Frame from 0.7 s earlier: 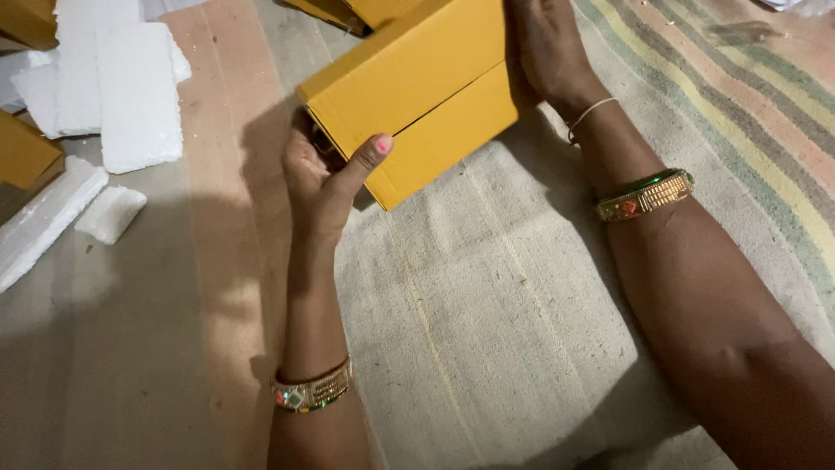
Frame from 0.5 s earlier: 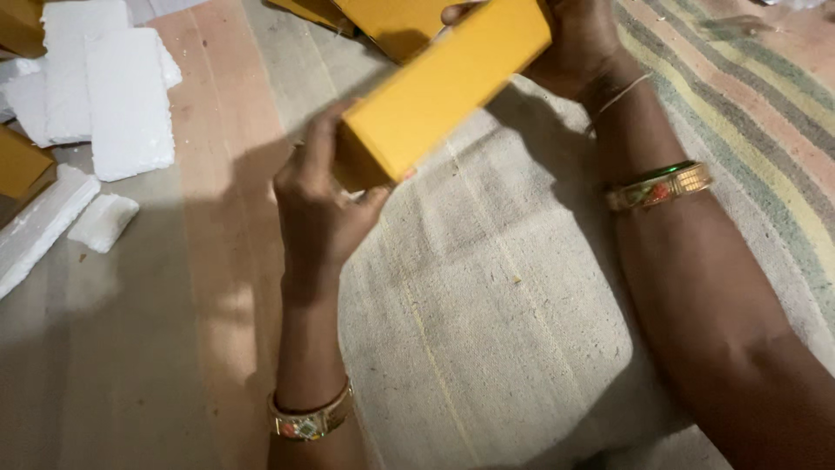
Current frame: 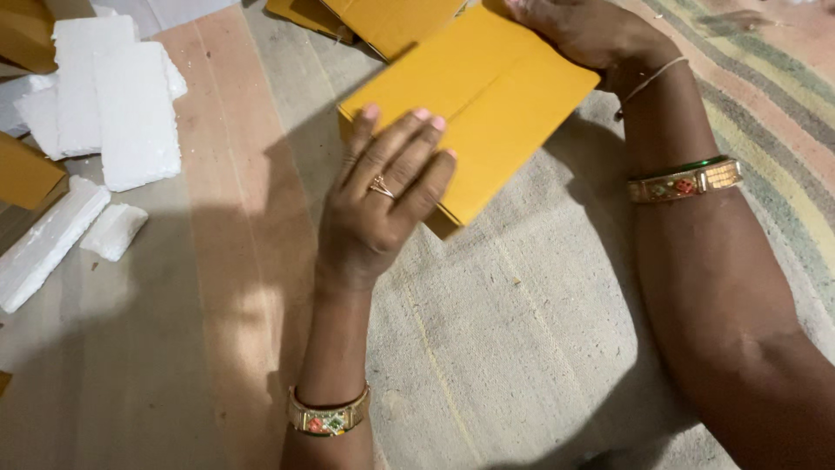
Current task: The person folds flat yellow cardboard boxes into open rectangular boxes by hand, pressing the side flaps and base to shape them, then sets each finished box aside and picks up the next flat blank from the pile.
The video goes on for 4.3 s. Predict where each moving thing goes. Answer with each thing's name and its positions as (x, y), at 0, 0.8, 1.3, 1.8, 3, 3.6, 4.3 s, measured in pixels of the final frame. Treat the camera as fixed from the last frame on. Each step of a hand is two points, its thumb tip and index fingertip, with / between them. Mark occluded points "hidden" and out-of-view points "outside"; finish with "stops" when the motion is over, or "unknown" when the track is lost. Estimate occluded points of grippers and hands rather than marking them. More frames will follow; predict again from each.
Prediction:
yellow cardboard box: (467, 112) (389, 124) (387, 124) (393, 112) (427, 109) stops
left hand: (428, 162)/(452, 145) (500, 132)/(419, 12) (502, 127)/(408, 25) (359, 114)/(256, 113) (379, 145)/(364, 120) (388, 147)/(369, 123) (394, 149)/(370, 119)
right hand: (508, 4)/(494, 33) (440, 21)/(427, 28) (439, 20)/(433, 50) (438, 24)/(433, 51) (387, 63)/(386, 57) (426, 25)/(423, 20) outside/(462, 4)

